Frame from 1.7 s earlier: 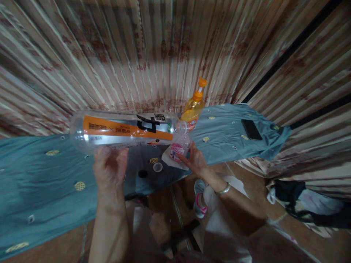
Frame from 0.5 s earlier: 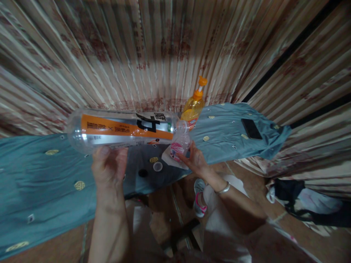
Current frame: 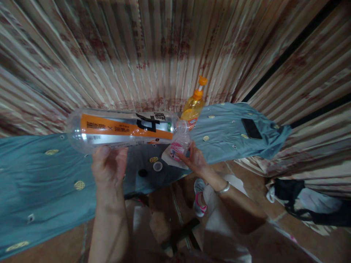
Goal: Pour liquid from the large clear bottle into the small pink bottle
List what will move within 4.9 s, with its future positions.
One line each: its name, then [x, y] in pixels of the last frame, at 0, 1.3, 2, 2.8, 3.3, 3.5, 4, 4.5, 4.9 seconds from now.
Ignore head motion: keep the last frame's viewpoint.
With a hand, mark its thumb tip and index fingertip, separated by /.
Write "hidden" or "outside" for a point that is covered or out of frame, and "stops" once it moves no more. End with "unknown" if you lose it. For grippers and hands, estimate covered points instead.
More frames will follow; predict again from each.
left hand: [112, 141]/[107, 126] [113, 141]/[107, 127] [112, 140]/[106, 128] [114, 142]/[110, 136] [113, 142]/[106, 135] [114, 142]/[107, 131] [114, 142]/[107, 134] [115, 142]/[112, 135] [115, 140]/[115, 132]

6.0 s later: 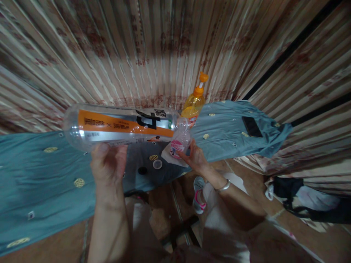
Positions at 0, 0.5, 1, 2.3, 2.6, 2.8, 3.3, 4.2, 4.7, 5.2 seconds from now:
left hand: [113, 139]/[108, 125] [112, 139]/[109, 130] [112, 139]/[110, 134] [113, 139]/[107, 126] [112, 140]/[110, 133] [112, 139]/[110, 131] [112, 139]/[108, 128] [110, 141]/[105, 131] [108, 143]/[105, 138] [109, 143]/[100, 132]

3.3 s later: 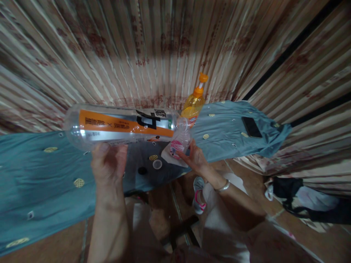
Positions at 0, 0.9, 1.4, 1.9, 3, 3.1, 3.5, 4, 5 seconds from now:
left hand: [113, 139]/[108, 128] [111, 140]/[106, 131] [108, 143]/[105, 138] [109, 143]/[100, 132] [110, 142]/[102, 135] [110, 143]/[103, 141] [111, 140]/[105, 143] [111, 142]/[102, 133] [111, 141]/[105, 137]

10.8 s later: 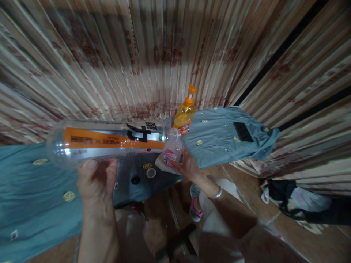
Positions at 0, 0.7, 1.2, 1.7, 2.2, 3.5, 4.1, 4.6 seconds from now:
left hand: [101, 157]/[97, 150] [101, 156]/[97, 155] [102, 156]/[94, 148] [102, 155]/[94, 143] [101, 156]/[96, 147] [101, 158]/[98, 161] [103, 156]/[98, 151] [103, 156]/[101, 160]
right hand: [171, 160]/[176, 148] [170, 162]/[177, 145] [171, 161]/[176, 145] [171, 161]/[176, 145] [171, 160]/[176, 148] [171, 161]/[179, 142] [171, 161]/[176, 146] [171, 161]/[176, 147]

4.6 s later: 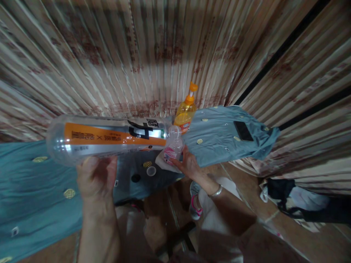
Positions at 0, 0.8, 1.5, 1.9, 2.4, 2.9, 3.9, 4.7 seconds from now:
left hand: [103, 153]/[102, 158] [103, 152]/[94, 141] [103, 151]/[96, 143] [102, 153]/[91, 138] [102, 152]/[90, 140] [102, 152]/[87, 133] [105, 151]/[83, 125] [106, 150]/[79, 121]

